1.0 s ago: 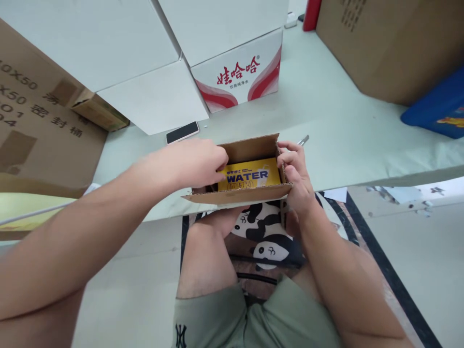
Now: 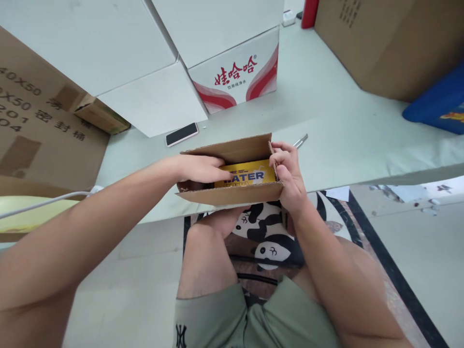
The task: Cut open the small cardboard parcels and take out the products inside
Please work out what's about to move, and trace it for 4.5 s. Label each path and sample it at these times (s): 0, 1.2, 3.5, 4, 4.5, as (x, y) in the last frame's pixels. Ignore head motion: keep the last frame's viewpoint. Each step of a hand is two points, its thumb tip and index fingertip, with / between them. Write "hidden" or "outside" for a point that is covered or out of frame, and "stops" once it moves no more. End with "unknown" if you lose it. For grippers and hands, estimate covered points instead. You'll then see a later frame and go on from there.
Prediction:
brown cardboard box with tabbed flaps: (229, 173) (224, 177) (224, 175) (253, 177) (239, 139)
yellow WATER product box: (244, 175) (241, 180) (236, 162) (227, 143) (172, 224)
left hand: (234, 176)/(226, 171) (232, 187)/(217, 191) (249, 175)/(223, 178) (221, 153)/(199, 97) (132, 224)/(167, 186)
right hand: (280, 165)/(270, 176) (275, 170)/(265, 181) (243, 202)/(250, 171) (235, 191)/(260, 158) (244, 178)/(267, 162)

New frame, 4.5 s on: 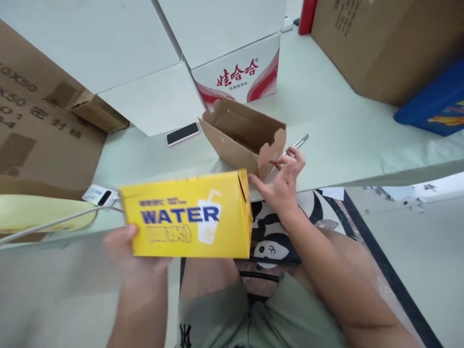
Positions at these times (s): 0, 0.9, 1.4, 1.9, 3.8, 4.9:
brown cardboard box with tabbed flaps: (243, 137) (216, 120) stops
yellow WATER product box: (187, 216) (222, 224) (240, 225) (249, 200) (287, 73) (287, 73)
left hand: (145, 217)/(175, 182) (187, 271)/(166, 229) (186, 279)/(191, 228) unknown
right hand: (248, 175)/(271, 160) (234, 210)/(228, 217) (229, 290)/(245, 249) (202, 313)/(227, 221) (289, 124)/(291, 120) (216, 193)/(213, 185)

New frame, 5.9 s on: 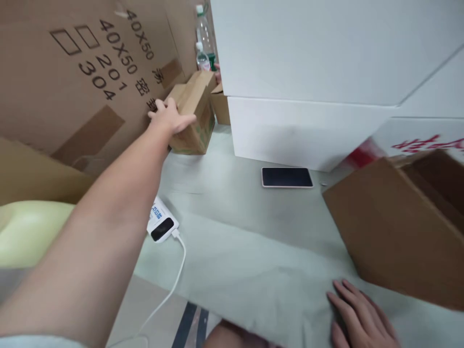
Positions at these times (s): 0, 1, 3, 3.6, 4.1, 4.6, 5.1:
brown cardboard box with tabbed flaps: (402, 227) (402, 227) outside outside outside stops
taped cardboard parcel with green print: (193, 113) (323, 305) hidden hidden (312, 265) (319, 263) (459, 308)
left hand: (196, 118)/(175, 101) outside/(322, 318) unknown
right hand: (333, 323)/(325, 294) (337, 333)/(337, 305) outside outside outside outside outside

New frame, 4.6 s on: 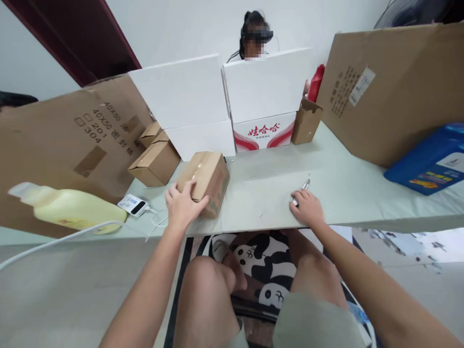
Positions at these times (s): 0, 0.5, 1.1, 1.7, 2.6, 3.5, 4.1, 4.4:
taped cardboard parcel with green print: (204, 182) (255, 180) (256, 180) (255, 182) (238, 185) (254, 190) (251, 188) (251, 188)
white utility knife: (303, 189) (304, 187) (305, 188) (306, 189) (310, 188) (312, 177) (267, 169) (270, 174)
left hand: (206, 196)/(195, 182) (239, 201)/(236, 180) (242, 202)/(236, 180) (238, 200)/(238, 188) (227, 201)/(231, 195) (248, 218)/(241, 206) (248, 218)/(247, 201) (248, 218)/(247, 202)
right hand: (292, 201)/(291, 196) (292, 200)/(291, 197) (293, 200)/(293, 199) (298, 199)/(297, 199) (304, 197)/(303, 193) (314, 180)/(311, 170) (262, 158)/(260, 165) (260, 168)/(259, 174)

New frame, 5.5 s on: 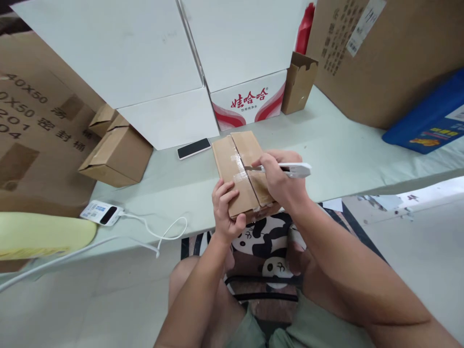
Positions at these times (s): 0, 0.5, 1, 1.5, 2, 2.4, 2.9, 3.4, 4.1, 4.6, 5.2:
taped cardboard parcel with green print: (244, 175) (246, 175) (241, 175) (234, 171) (238, 177) (236, 188) (241, 200) (243, 201) (241, 205) (243, 195) (238, 193)
white utility knife: (283, 169) (307, 173) (289, 172) (287, 173) (296, 162) stops
left hand: (244, 215)/(239, 193) (243, 215)/(238, 193) (228, 210)/(226, 190) (200, 195)/(202, 181) (189, 186)/(196, 185) (184, 184)/(182, 196) (179, 196)/(185, 171) (183, 200)/(203, 184) (214, 209)/(223, 206) (189, 198)/(215, 204) (164, 217)/(181, 202)
right hand: (260, 157)/(259, 175) (277, 151)/(269, 183) (290, 178)/(286, 161) (286, 176)/(288, 163) (282, 158)/(278, 147) (273, 166)/(273, 152) (296, 173)/(266, 176) (293, 183)/(259, 173) (283, 214)/(261, 207) (293, 202)/(269, 202) (300, 188)/(290, 175)

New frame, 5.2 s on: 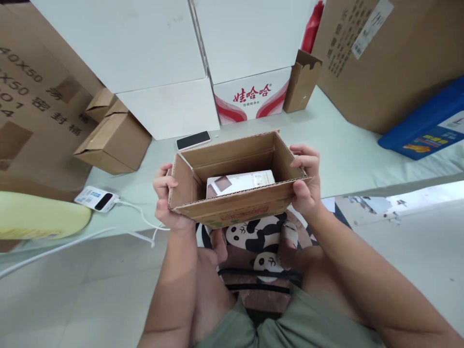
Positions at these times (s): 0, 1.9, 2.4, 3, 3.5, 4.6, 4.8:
taped cardboard parcel with green print: (236, 183) (263, 175) (260, 173) (223, 153) (223, 151) (234, 137) (235, 134)
white chocolate-print product box: (240, 184) (257, 186) (260, 178) (374, 69) hidden (319, 105) (330, 80)
left hand: (162, 201)/(179, 190) (248, 227)/(218, 183) (250, 218)/(220, 180) (227, 194)/(189, 167) (221, 185)/(187, 161) (232, 171)/(202, 146) (229, 171)/(202, 147)
right hand: (296, 181)/(287, 169) (270, 186)/(255, 174) (281, 181)/(257, 166) (357, 115)/(408, 77) unknown

